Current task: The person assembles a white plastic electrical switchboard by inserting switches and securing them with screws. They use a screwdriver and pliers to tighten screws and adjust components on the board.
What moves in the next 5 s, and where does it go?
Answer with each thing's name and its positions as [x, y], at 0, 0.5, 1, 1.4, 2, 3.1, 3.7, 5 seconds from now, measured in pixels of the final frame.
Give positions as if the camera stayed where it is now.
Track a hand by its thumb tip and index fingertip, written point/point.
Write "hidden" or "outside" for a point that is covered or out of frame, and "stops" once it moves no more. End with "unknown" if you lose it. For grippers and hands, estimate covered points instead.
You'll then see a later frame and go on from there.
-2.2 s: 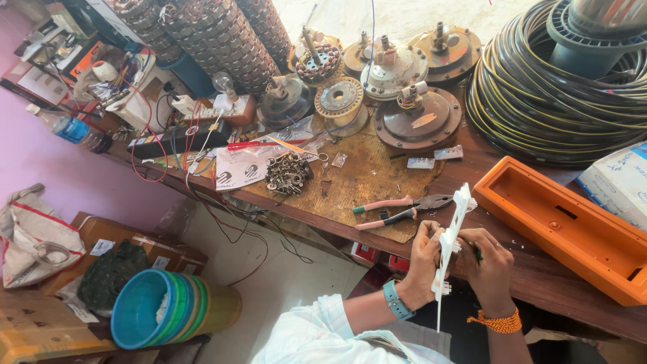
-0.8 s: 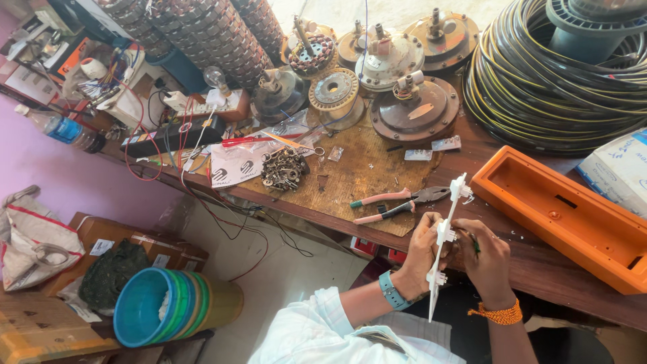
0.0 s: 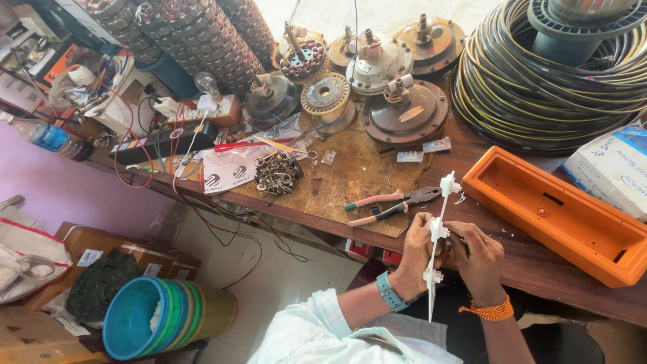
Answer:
white plastic switchboard panel: [437, 237] [437, 239] [434, 237] [437, 238] [434, 237] [436, 235] [436, 235] [430, 249]
left hand: [431, 218]/[432, 224] [432, 220]/[431, 226] [430, 218]/[430, 226] [431, 219]/[430, 227] [430, 220]/[430, 228] [433, 218]/[432, 227] [433, 218]/[433, 226] [427, 233]/[430, 239]
right hand: [447, 233]/[449, 225] [448, 230]/[450, 225] [446, 232]/[446, 224] [448, 231]/[451, 223] [448, 231]/[449, 225] [461, 238]/[451, 224] [459, 237]/[450, 221] [459, 254]/[446, 242]

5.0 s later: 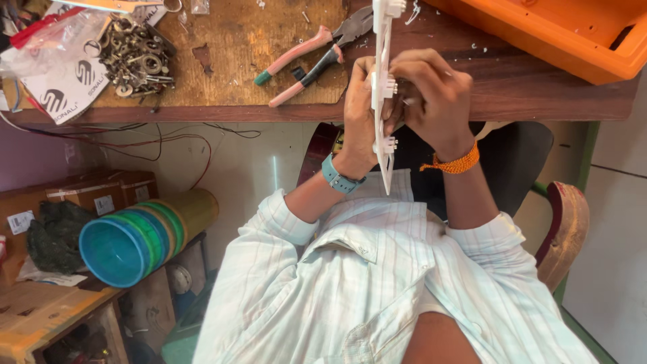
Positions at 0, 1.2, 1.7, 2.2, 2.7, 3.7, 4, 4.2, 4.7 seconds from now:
white plastic switchboard panel: [381, 89] [259, 60] [284, 69] [303, 78] [307, 89] [327, 100] [293, 107] [259, 108] [228, 94]
small green-handled screwdriver: hidden outside [393, 25] [362, 88] [372, 81] [375, 127] [397, 27] outside outside
left hand: [372, 69]/[379, 75] [245, 69]/[248, 51] [285, 70]/[275, 65] [311, 79]/[292, 68] [312, 90]/[283, 64] [338, 100]/[313, 59] [273, 98]/[297, 60] [237, 100]/[275, 76] [206, 96]/[241, 79]
right hand: [421, 80]/[401, 70] outside [337, 26]/[337, 23] [325, 72]/[324, 69] [315, 89]/[337, 43] [346, 120]/[350, 82] [352, 25]/[349, 17] outside [319, 7]/outside

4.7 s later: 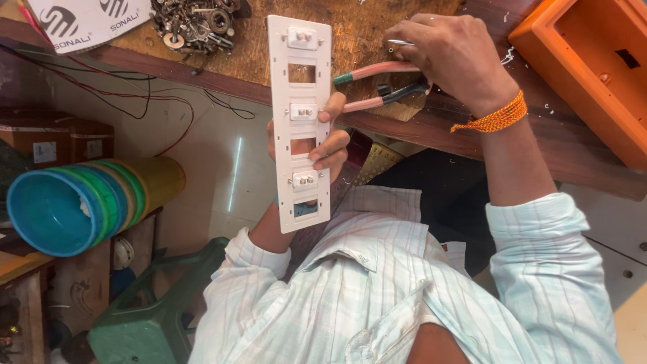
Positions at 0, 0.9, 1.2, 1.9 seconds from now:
white plastic switchboard panel: [302, 119] [391, 134] [422, 155] [436, 163]
small green-handled screwdriver: [409, 44] [467, 133] [471, 151] [479, 175]
left hand: [278, 116]/[320, 108] [373, 120]/[412, 120] [411, 139]/[446, 137] [426, 145]/[455, 136]
right hand: [401, 51]/[400, 37] [415, 127]/[422, 120] [436, 146]/[440, 138] [456, 160]/[462, 154]

